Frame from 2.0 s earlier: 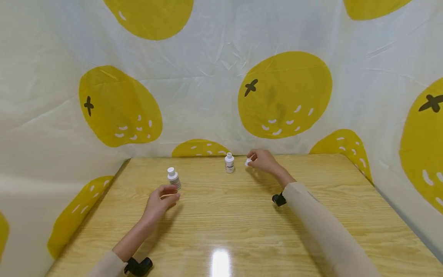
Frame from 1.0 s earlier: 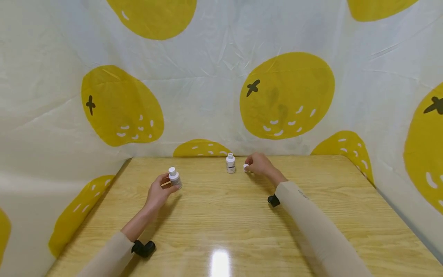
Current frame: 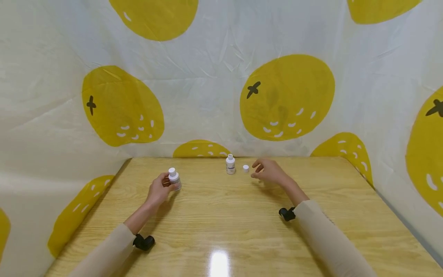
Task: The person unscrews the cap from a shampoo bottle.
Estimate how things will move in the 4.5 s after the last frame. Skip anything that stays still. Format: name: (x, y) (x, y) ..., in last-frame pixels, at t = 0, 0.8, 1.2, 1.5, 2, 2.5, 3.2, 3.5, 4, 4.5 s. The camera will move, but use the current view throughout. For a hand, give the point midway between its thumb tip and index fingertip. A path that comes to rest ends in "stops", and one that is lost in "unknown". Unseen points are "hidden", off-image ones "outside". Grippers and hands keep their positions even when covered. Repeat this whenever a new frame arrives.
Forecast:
small white shampoo bottle: (174, 179) (183, 180) (196, 183) (208, 187) (224, 190) (228, 191) (232, 193) stops
left hand: (178, 180) (187, 179) (201, 183) (214, 187) (231, 191) (236, 192) (240, 194) stops
right hand: (256, 172) (257, 188) (255, 190) (253, 190) (246, 187) (242, 185) (244, 187) stops

